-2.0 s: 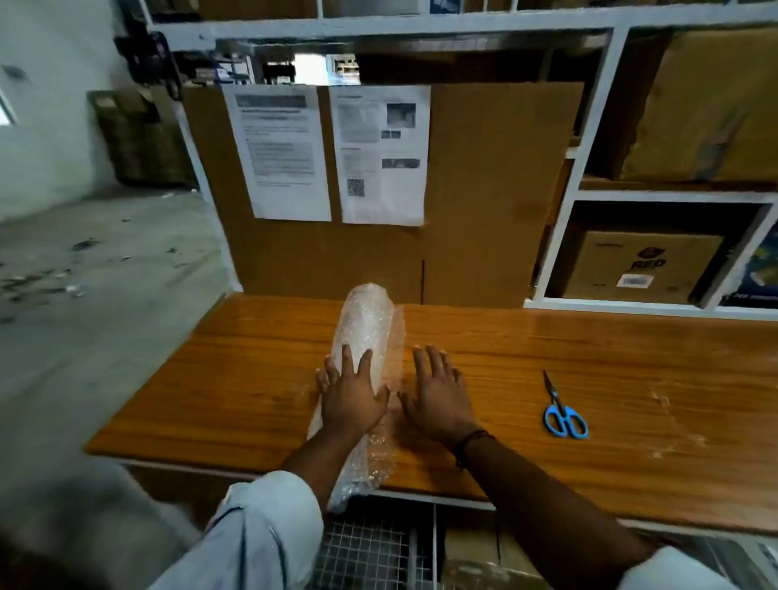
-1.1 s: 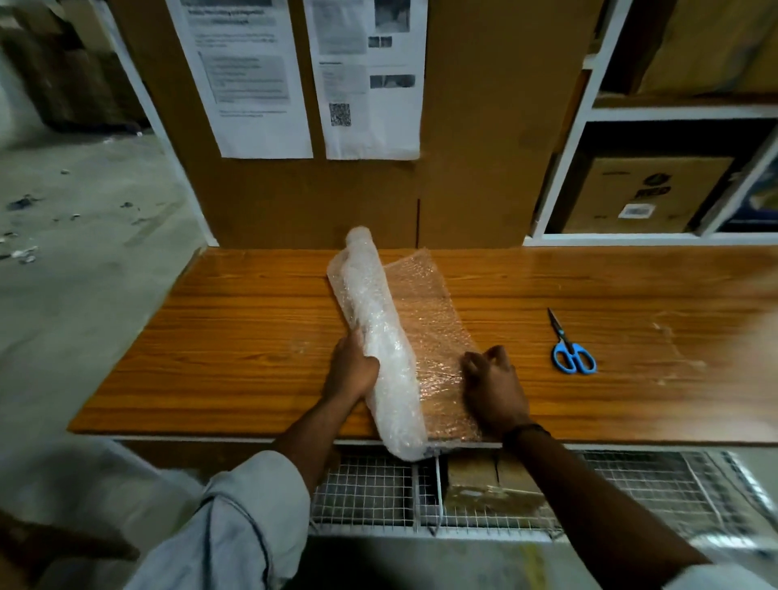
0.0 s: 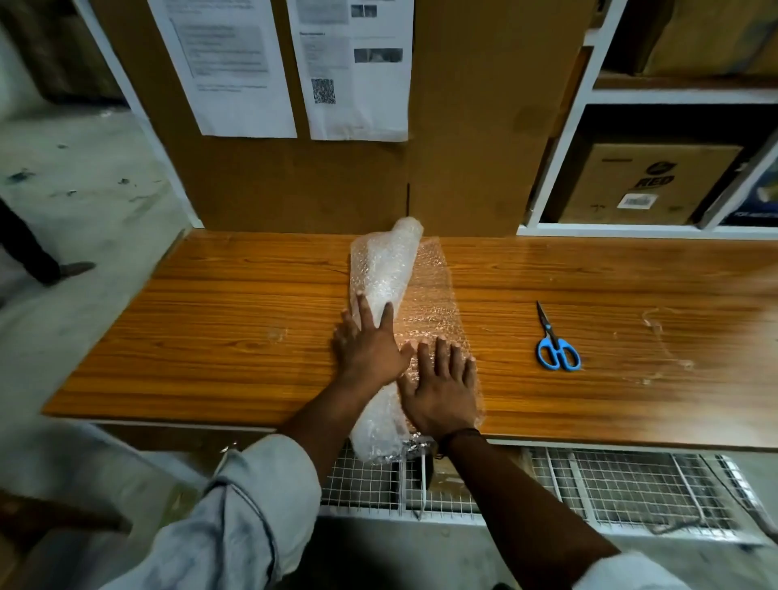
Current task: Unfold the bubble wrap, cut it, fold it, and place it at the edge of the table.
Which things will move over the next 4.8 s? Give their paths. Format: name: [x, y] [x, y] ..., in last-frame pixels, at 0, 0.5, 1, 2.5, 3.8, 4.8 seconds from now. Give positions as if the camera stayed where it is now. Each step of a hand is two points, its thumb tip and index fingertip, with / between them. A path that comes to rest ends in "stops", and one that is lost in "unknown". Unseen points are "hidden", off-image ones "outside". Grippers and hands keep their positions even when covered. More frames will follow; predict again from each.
bubble wrap roll: [383, 335] [371, 332] [382, 330] [360, 324] [361, 330] [361, 330]
blue-handled scissors: [554, 343] [554, 343] [554, 343] [554, 343] [488, 377] [488, 505]
left hand: [410, 342]/[386, 298] [374, 356]/[367, 298] [400, 335]/[394, 297] [399, 345]/[391, 303] [446, 453]/[442, 395] [435, 438]/[442, 420]
right hand: [402, 368]/[426, 338] [412, 369]/[436, 339] [409, 341]/[424, 314] [412, 348]/[433, 319] [495, 391]/[493, 378] [484, 512]/[467, 519]

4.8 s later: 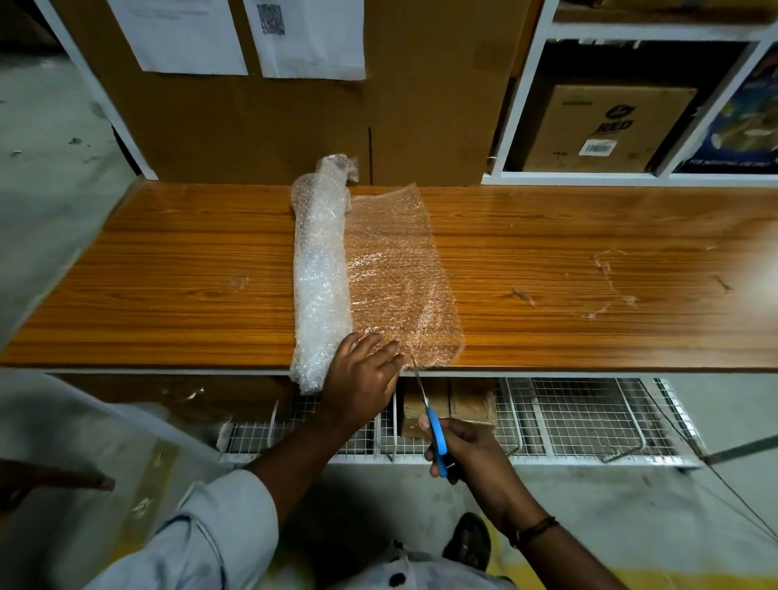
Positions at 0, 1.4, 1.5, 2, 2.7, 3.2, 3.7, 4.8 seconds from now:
blue-handled scissors: [433, 420] [416, 376] [415, 374] [405, 352] [394, 330] [389, 332] [380, 314] [379, 279]
left hand: [391, 372]/[399, 355] [390, 368]/[400, 355] [389, 367]/[398, 355] [385, 366]/[395, 361] [379, 367]/[390, 359] [374, 299]/[377, 284] [367, 309]/[371, 304] [368, 306]/[373, 298]
right hand: [425, 422]/[414, 433] [403, 373]/[410, 399] [405, 368]/[412, 393] [398, 350]/[404, 373] [401, 335]/[396, 347] [393, 337]/[391, 351] [380, 317]/[388, 341] [368, 275]/[384, 296]

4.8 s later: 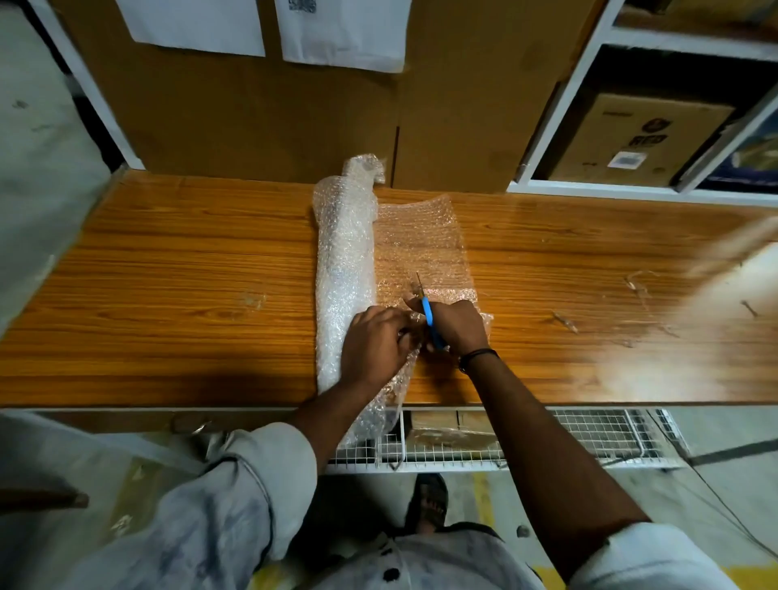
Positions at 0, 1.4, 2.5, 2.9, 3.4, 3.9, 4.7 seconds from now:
bubble wrap roll: [346, 292] [354, 285] [351, 283] [348, 285] [348, 283] [332, 274] [329, 265]
blue-handled scissors: [427, 308] [454, 289] [433, 259] [426, 256] [427, 251] [429, 246] [414, 219]
left hand: [408, 333]/[413, 324] [406, 279]/[404, 277] [399, 279]/[401, 274] [403, 274]/[402, 271] [401, 272]/[401, 270] [409, 254]/[392, 228] [403, 248]/[394, 233]
right hand: [411, 301]/[428, 324] [422, 287]/[429, 319] [408, 259]/[417, 291] [399, 251]/[411, 288] [405, 252]/[423, 279] [408, 260]/[427, 281] [398, 227]/[406, 258]

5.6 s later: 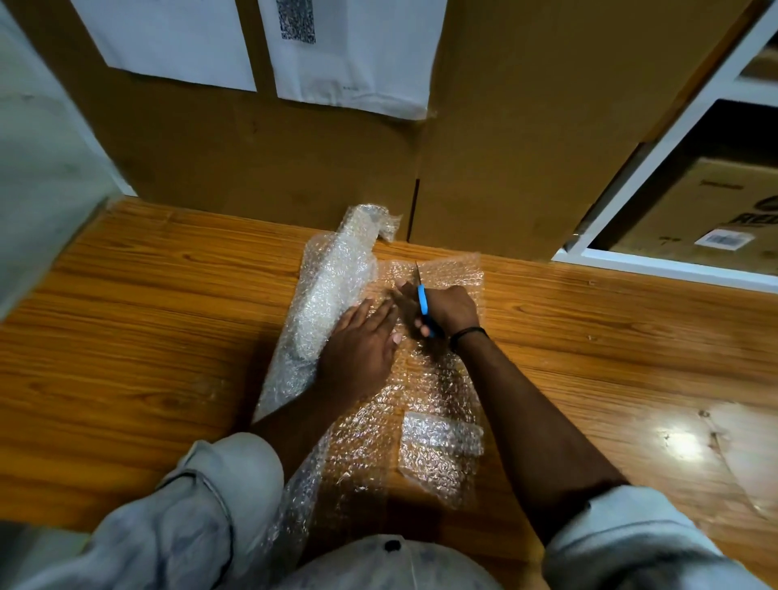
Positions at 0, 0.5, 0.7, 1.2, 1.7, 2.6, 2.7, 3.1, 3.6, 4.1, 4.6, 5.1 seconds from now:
blue-handled scissors: [422, 298] [459, 292] [504, 327] [567, 380] [552, 403] stops
small bubble wrap piece: hidden [456, 372] [456, 372] [461, 365] [463, 354] [458, 358] [457, 355] [455, 357] [455, 361] [459, 357] [460, 343] [455, 326]
left hand: [395, 336]/[393, 307] [395, 336]/[392, 308] [397, 335]/[394, 307] [456, 377]/[460, 347] [451, 367]/[458, 342] [439, 397]/[432, 342] [436, 404]/[429, 350] [437, 420]/[425, 353] [443, 451]/[444, 398] [437, 437]/[446, 413] [439, 384]/[430, 329] [431, 359]/[413, 299]
right hand: [406, 287]/[416, 316] [426, 282]/[440, 304] [458, 310]/[475, 322] [541, 383]/[547, 377] [460, 468]/[469, 439] [461, 358]/[469, 358] [467, 355]/[465, 347] [465, 434]/[465, 421] [466, 457]/[470, 433] [475, 441]/[474, 425] [487, 373]/[484, 375] [483, 330]/[490, 316]

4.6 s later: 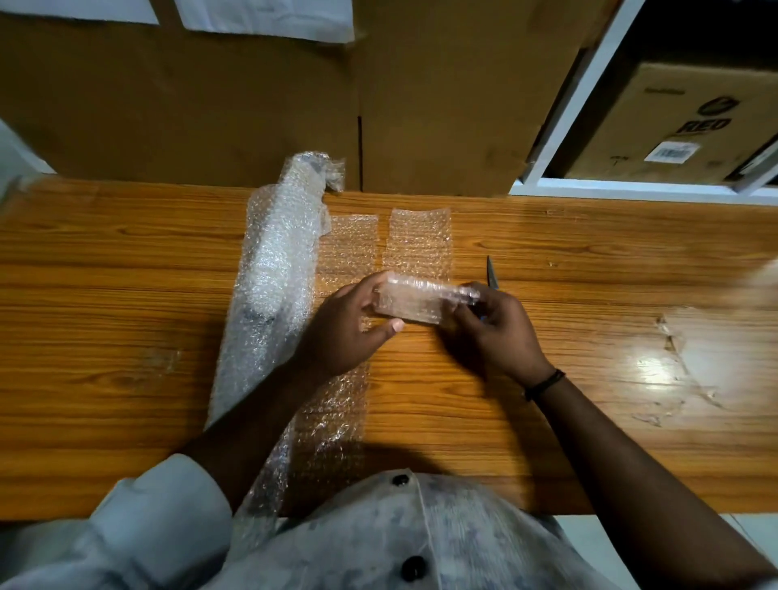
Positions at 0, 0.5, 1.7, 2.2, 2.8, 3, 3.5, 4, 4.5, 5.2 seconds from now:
small bubble wrap piece: [421, 280] [416, 266] [426, 254] [419, 249] [423, 247] [419, 247] [414, 247] [418, 252] [407, 266] [477, 241]
left hand: [402, 322]/[389, 270] [395, 302]/[369, 244] [403, 285]/[386, 235] [401, 265]/[386, 227] [397, 276]/[386, 250] [403, 270]/[390, 243] [411, 298]/[407, 271] [401, 277]/[408, 271] [402, 270]/[395, 229] [451, 251]/[443, 192]
right hand: [449, 306]/[447, 308] [444, 268]/[450, 253] [448, 262]/[445, 263] [455, 236]/[466, 216] [439, 276]/[459, 252] [438, 270]/[453, 248] [443, 277]/[441, 260] [435, 297]/[433, 268] [408, 301]/[418, 276] [487, 247]/[494, 239]

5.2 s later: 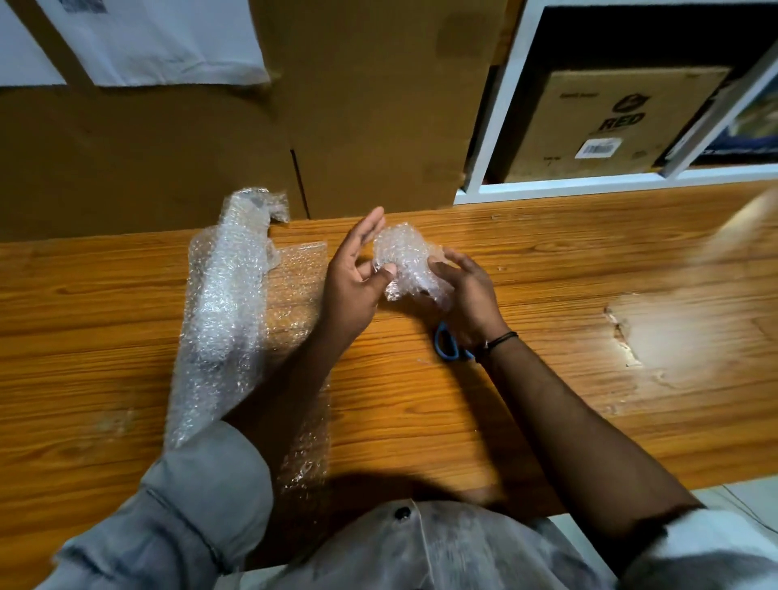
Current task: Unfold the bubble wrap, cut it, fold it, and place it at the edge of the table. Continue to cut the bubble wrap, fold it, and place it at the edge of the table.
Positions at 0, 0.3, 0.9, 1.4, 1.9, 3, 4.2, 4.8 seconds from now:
bubble wrap roll: [219, 347] [219, 347] [219, 347] [219, 347] [219, 347] [217, 361] [262, 386] [269, 362]
small bubble wrap piece: [410, 263] [462, 244] [520, 213] [510, 220] [512, 218] [517, 225] stops
left hand: [392, 273]/[376, 217] [444, 253]/[434, 203] [494, 212]/[485, 189] [504, 233]/[496, 209] [507, 230]/[494, 201] [299, 383]/[288, 342] [268, 399]/[226, 347] [249, 400]/[243, 333]
right hand: [429, 263]/[437, 253] [493, 243]/[518, 216] [554, 212]/[559, 190] [524, 227]/[516, 211] [523, 230]/[522, 206] [345, 382]/[340, 356] [343, 380]/[348, 359] [313, 385]/[328, 341]

